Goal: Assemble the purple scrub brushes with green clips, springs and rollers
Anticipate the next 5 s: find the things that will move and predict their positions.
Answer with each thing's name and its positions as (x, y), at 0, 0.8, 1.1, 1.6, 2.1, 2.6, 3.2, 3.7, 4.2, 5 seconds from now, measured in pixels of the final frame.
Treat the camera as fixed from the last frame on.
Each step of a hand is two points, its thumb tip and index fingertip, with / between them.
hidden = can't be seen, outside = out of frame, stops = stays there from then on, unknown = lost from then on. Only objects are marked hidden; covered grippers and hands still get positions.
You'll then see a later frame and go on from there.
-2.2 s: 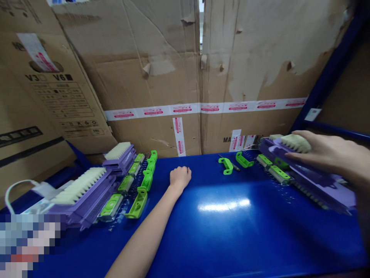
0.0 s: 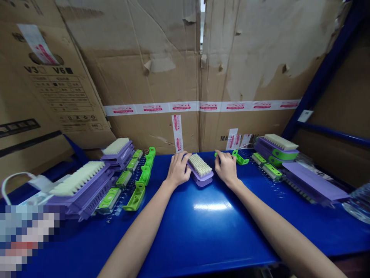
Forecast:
purple scrub brush: (200, 169) (196, 161) (196, 161) (195, 160) (195, 160) (195, 160) (196, 162) (197, 164) stops
green U-shaped clip: (217, 155) (217, 155) (217, 155) (217, 155) (213, 160) (212, 163) (209, 164) (208, 167) stops
left hand: (188, 166)/(192, 156) (196, 166)/(188, 156) (196, 168)/(187, 153) (195, 166)/(186, 153) (195, 166)/(185, 152) (194, 166)/(186, 153) (196, 172)/(189, 153) (199, 174)/(194, 156) (200, 174)/(195, 156) (197, 170)/(198, 152)
right hand: (217, 157)/(214, 151) (204, 164)/(203, 155) (205, 163)/(202, 155) (226, 156)/(227, 152) (210, 162)/(212, 153) (206, 170)/(212, 153) (203, 172)/(207, 152) (201, 178)/(206, 153) (201, 179)/(205, 152) (202, 176)/(200, 152)

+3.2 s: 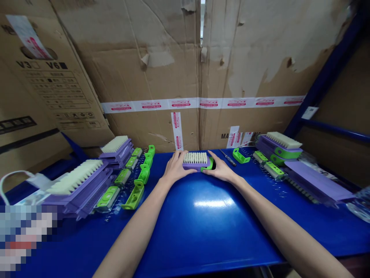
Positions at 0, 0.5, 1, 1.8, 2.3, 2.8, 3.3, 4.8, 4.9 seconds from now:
left hand: (196, 171)/(189, 152) (199, 173)/(194, 154) (200, 172)/(194, 154) (197, 169)/(197, 150) (199, 168)/(199, 155) (200, 168)/(199, 155) (202, 168)/(199, 155) (198, 167)/(194, 154) (197, 166)/(194, 154)
right hand: (203, 171)/(208, 150) (201, 177)/(206, 152) (201, 178)/(205, 150) (202, 174)/(200, 151) (204, 169)/(209, 148) (203, 168)/(208, 149) (203, 169)/(207, 150) (208, 162)/(207, 153) (210, 161)/(209, 153)

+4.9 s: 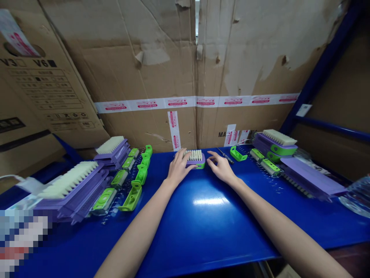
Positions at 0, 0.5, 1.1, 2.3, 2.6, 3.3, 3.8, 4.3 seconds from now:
green slotted plate: (271, 165) (271, 165) (271, 165) (265, 163) (264, 160) (210, 161) (212, 160) (214, 161)
white roller in clear housing: (270, 170) (270, 170) (270, 170) (264, 166) (264, 163) (209, 164) (211, 164) (213, 165)
left hand: (195, 165)/(192, 153) (184, 156)/(181, 150) (191, 164)/(182, 149) (191, 164)/(181, 147) (191, 164)/(181, 148) (191, 163)/(180, 147) (188, 160)/(175, 149) (183, 160)/(176, 152)
right hand: (208, 160)/(206, 152) (213, 158)/(212, 160) (210, 167)/(213, 170) (270, 167)/(265, 162) (271, 164)/(265, 160) (219, 166)/(212, 163) (219, 161)/(214, 157) (218, 159)/(215, 153)

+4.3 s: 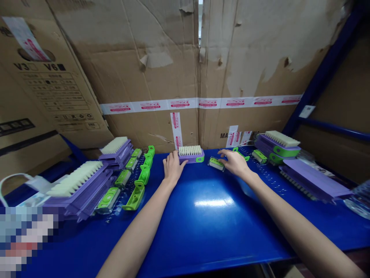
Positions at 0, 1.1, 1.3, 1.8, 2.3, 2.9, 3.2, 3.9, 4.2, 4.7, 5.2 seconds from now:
green slotted plate: (216, 162) (194, 173) (194, 173) (199, 171) stops
white roller in clear housing: (216, 166) (222, 157) stops
metal coil spring: (280, 187) (280, 187) (280, 187) (268, 176) (257, 168) (212, 163) (206, 162) (206, 163) (207, 161) (209, 165) (207, 162)
left hand: (186, 160)/(178, 153) (185, 158)/(180, 152) (187, 156)/(182, 152) (205, 178)/(199, 170) (204, 174)/(199, 169) (203, 174)/(199, 170) (204, 171)/(199, 165) (202, 164)/(202, 164) (199, 162)/(199, 167) (199, 163)/(198, 170) (198, 162)/(201, 167)
right hand: (220, 160)/(217, 154) (201, 176)/(192, 173) (201, 174)/(195, 171) (257, 168)/(264, 167) (251, 164)/(248, 154) (208, 158)/(211, 157) (203, 158)/(207, 157) (203, 159)/(209, 158) (200, 163)/(205, 160) stops

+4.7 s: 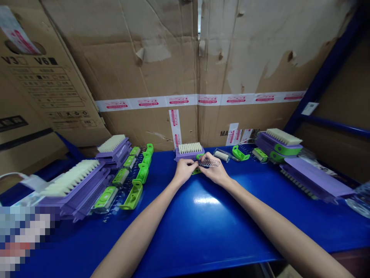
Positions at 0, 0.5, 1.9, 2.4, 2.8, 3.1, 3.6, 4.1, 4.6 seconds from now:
green slotted plate: (196, 171) (196, 171) (200, 164) stops
left hand: (198, 162)/(198, 169) (197, 161)/(200, 166) (203, 161)/(201, 155) (202, 165)/(202, 158) (201, 166)/(203, 157) (199, 167)/(204, 157) (201, 167)/(205, 158) stops

